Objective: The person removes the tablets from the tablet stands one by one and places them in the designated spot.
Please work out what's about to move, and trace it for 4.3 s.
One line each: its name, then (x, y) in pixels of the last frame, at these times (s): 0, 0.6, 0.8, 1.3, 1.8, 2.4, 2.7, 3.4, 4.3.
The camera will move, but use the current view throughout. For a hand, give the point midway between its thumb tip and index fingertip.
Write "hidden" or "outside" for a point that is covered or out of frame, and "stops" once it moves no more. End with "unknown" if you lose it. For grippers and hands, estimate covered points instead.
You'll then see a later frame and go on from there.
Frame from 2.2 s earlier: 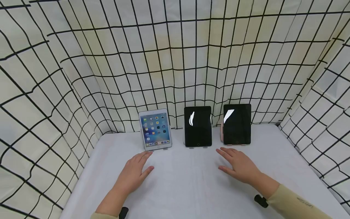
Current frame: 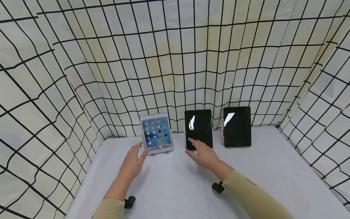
right hand: (180, 145) (174, 141) (171, 139) (167, 135) (163, 132) stops

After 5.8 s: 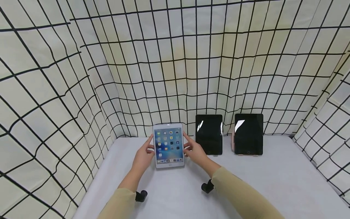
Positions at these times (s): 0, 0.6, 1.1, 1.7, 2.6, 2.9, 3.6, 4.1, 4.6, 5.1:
white tablet with lit screen: (168, 145) (170, 152) (169, 158) (167, 166) (165, 179) stops
left hand: (147, 142) (148, 147) (147, 152) (145, 161) (145, 173) (144, 175) stops
right hand: (177, 140) (178, 146) (176, 151) (175, 160) (174, 172) (173, 173) stops

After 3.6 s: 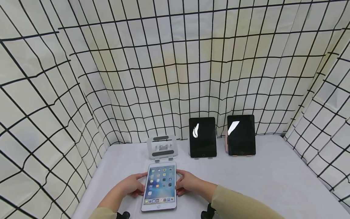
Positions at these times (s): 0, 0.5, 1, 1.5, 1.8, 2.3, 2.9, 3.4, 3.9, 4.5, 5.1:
white tablet with lit screen: (160, 186) (163, 186) (164, 187) (163, 189) (162, 189) (165, 189) (171, 184) stops
left hand: (139, 181) (140, 181) (140, 182) (140, 182) (140, 182) (140, 182) (144, 177) (154, 174) (165, 170) (171, 166) (174, 163)
right hand: (169, 178) (168, 177) (169, 178) (169, 179) (168, 179) (169, 179) (177, 174) (188, 171) (205, 165) (219, 161) (218, 159)

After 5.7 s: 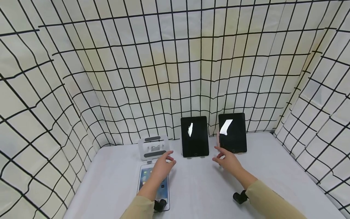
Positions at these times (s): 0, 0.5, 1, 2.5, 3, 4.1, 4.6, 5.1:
left hand: (168, 155) (170, 150) (171, 145) (177, 138) (177, 138) (175, 135) stops
right hand: (207, 152) (207, 146) (204, 142) (199, 134) (198, 133) (201, 132) stops

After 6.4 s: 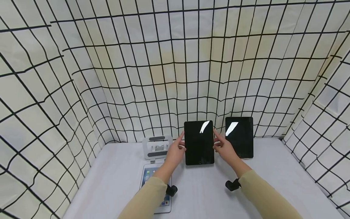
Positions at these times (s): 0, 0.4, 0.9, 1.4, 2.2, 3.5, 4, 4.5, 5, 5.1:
black tablet: (199, 143) (200, 148) (201, 154) (203, 162) (206, 174) (207, 184) stops
left hand: (178, 138) (178, 143) (179, 149) (179, 157) (182, 168) (183, 179) stops
right hand: (207, 137) (207, 142) (209, 148) (210, 155) (212, 165) (212, 176) stops

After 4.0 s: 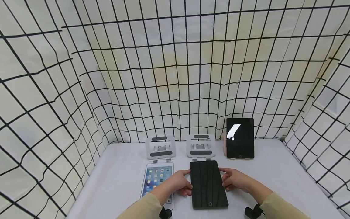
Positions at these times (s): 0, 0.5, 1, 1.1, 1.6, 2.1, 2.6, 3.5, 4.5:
left hand: (185, 178) (185, 180) (185, 180) (185, 180) (185, 180) (185, 180) (185, 180) (183, 166) (197, 155)
right hand: (213, 176) (213, 176) (213, 178) (213, 178) (213, 178) (212, 177) (213, 178) (220, 169) (237, 154)

